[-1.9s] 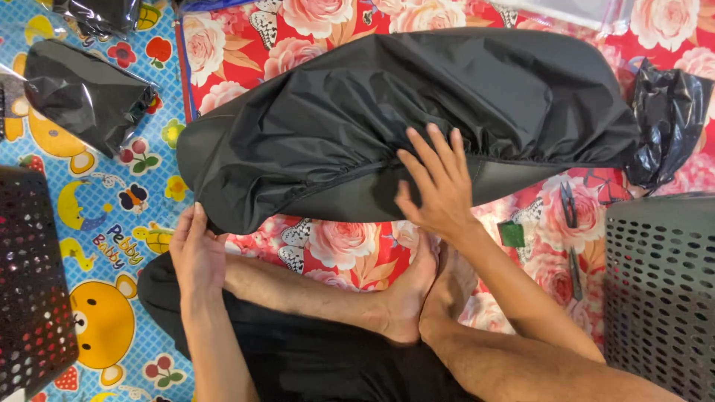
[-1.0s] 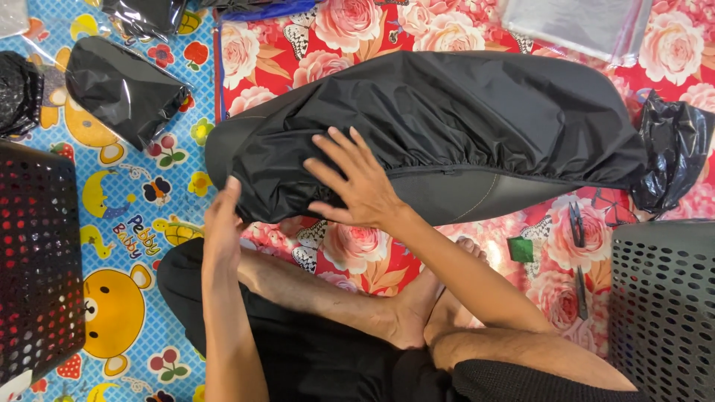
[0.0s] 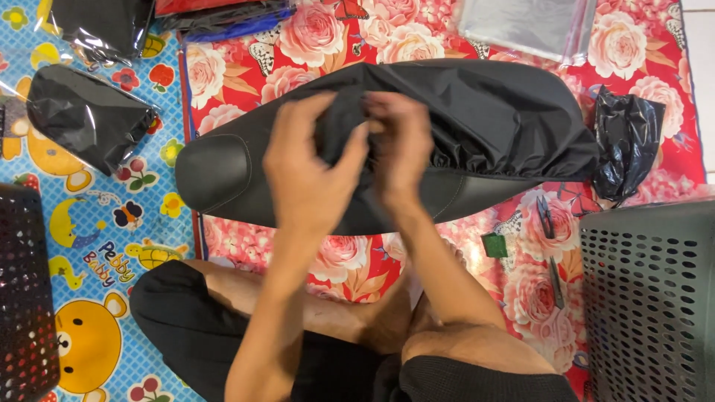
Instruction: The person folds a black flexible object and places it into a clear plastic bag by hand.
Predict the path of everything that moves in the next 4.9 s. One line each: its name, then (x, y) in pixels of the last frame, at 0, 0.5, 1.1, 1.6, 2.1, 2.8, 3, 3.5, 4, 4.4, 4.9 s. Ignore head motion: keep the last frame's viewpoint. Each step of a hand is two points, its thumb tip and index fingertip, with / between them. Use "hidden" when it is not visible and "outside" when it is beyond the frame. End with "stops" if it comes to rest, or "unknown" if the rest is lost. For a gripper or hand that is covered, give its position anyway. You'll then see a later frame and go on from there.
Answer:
black fabric seat cover: (441, 121) (453, 121) (449, 126) (453, 124) (454, 130) (450, 127) (449, 126) (446, 121) (450, 119) (452, 113) (455, 114)
left hand: (362, 127)/(337, 97) (401, 187)/(396, 151) (349, 178)/(347, 168) (345, 170)/(358, 154) (335, 157)/(341, 140) (305, 84)/(298, 96) (306, 66)/(293, 75) (324, 53)/(294, 74) (392, 179)/(387, 153) (380, 147)/(375, 139) (363, 154)/(371, 146)
right hand: (394, 105)/(377, 94) (462, 124)/(464, 121) (454, 139)/(476, 128) (468, 141)/(479, 134) (468, 151)/(468, 152) (401, 161)/(446, 139) (402, 160)/(443, 138) (408, 156)/(444, 137) (459, 145)/(467, 132) (460, 140)/(468, 132) (464, 152)/(467, 146)

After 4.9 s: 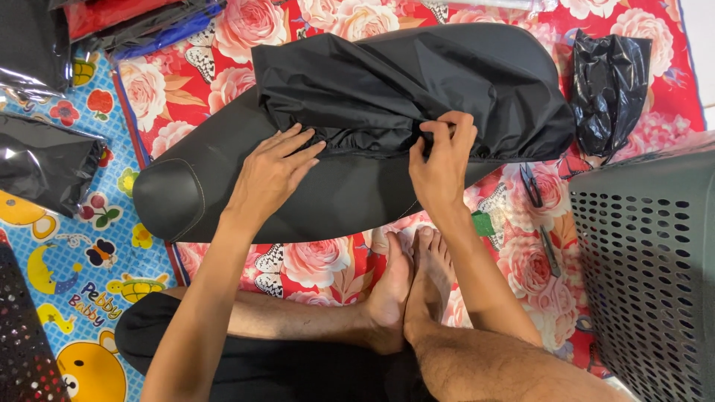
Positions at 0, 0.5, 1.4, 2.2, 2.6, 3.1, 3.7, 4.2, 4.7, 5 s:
black fabric seat cover: (408, 98) (403, 121) (391, 132) (408, 126) (321, 150) (314, 155) (317, 154) (315, 156) (318, 157) (311, 158)
left hand: (316, 157)/(324, 148) (313, 196)/(318, 189) (371, 199)/(363, 136) (393, 181)/(391, 135) (364, 198)/(354, 172) (288, 216)/(264, 202) (279, 215)/(240, 212) (308, 226)/(296, 221) (296, 231)/(269, 217) (240, 152)/(208, 156)
right hand: (426, 136)/(426, 132) (404, 163)/(384, 146) (440, 192)/(485, 184) (525, 125)/(593, 116) (301, 201)/(301, 191) (311, 227)/(308, 203) (369, 196)/(340, 171) (368, 207)/(346, 167) (307, 239)/(281, 208) (316, 241)/(287, 204)

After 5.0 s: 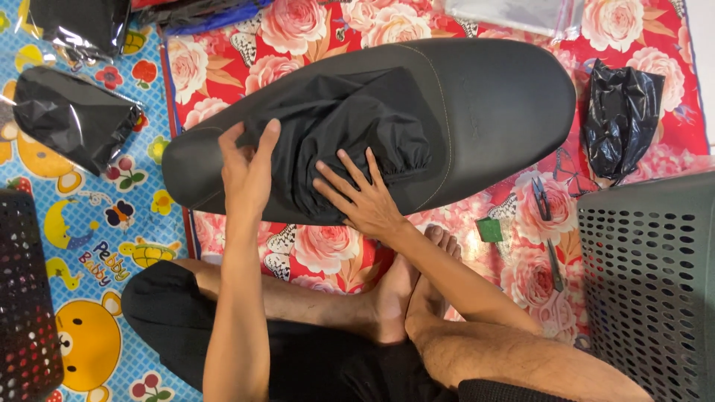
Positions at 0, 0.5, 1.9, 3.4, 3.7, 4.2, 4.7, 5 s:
black fabric seat cover: (341, 140) (399, 134) (390, 131) (383, 129) (383, 111) (384, 134) (404, 107) (397, 106)
left hand: (280, 121)/(244, 127) (339, 155)/(313, 141) (383, 102)/(346, 50) (355, 145)/(356, 97) (352, 131)/(350, 95) (309, 112)/(331, 91) (384, 133)/(378, 117) (406, 139)/(340, 119)
right hand: (334, 220)/(311, 181) (437, 185)/(402, 185) (400, 172)/(425, 115) (417, 139)/(437, 102) (425, 133)/(436, 83) (451, 134)/(444, 116) (463, 149)/(448, 126) (437, 156)/(415, 149)

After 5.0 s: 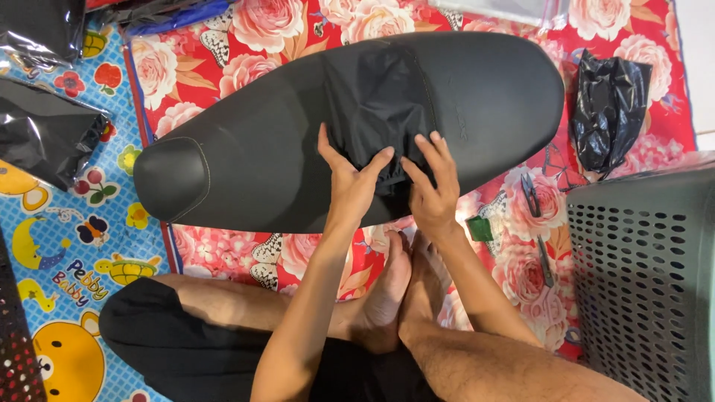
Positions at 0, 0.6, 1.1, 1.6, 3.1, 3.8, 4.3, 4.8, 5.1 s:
black fabric seat cover: (380, 112) (379, 109) (388, 106) (384, 106) (374, 116) (377, 126) (378, 125) (376, 122) (372, 123)
left hand: (390, 147)/(321, 126) (374, 175)/(369, 149) (358, 160)/(337, 138) (366, 155)/(348, 142) (355, 192)/(346, 182) (394, 78)/(363, 63) (421, 49)/(402, 58) (373, 71)/(340, 80) (367, 61)/(342, 79)
right hand: (423, 163)/(400, 157) (411, 162)/(402, 159) (413, 163)/(402, 155) (409, 165)/(397, 140) (366, 184)/(346, 169) (374, 181)/(348, 175) (370, 184)/(349, 175) (362, 185)/(344, 179) (360, 188)/(343, 182)

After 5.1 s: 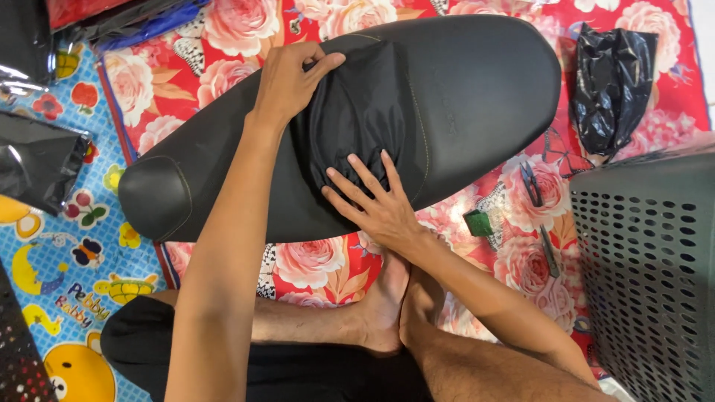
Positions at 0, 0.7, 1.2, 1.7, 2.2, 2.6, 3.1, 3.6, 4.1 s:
black fabric seat cover: (352, 123) (351, 119) (355, 125) (350, 124) (345, 127) (346, 128) (345, 139) (337, 162) (308, 227)
left hand: (342, 56)/(318, 77) (340, 64)/(318, 80) (399, 138)/(415, 102) (386, 137)/(405, 96) (380, 130)/(393, 84) (270, 169)/(266, 160) (312, 203)/(327, 207) (324, 205)/(340, 193) (270, 251)/(268, 218)
right hand: (343, 192)/(325, 188) (332, 207)/(320, 183) (331, 213)/(321, 185) (333, 215)/(323, 184) (333, 213)/(321, 183) (350, 200)/(331, 180) (357, 203)/(336, 182) (361, 217)/(350, 189) (377, 248)/(372, 217)

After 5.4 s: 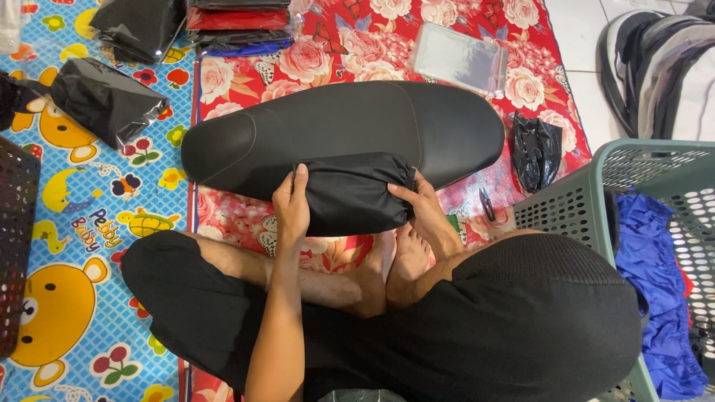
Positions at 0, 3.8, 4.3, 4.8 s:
black fabric seat cover: (355, 193) (426, 233) (444, 228) (456, 175)
clear plastic bag: hidden hidden (366, 47) (323, 139)
right hand: (389, 187)/(393, 168) (472, 241)/(471, 234) (481, 237)/(484, 229) (483, 188)/(487, 181)

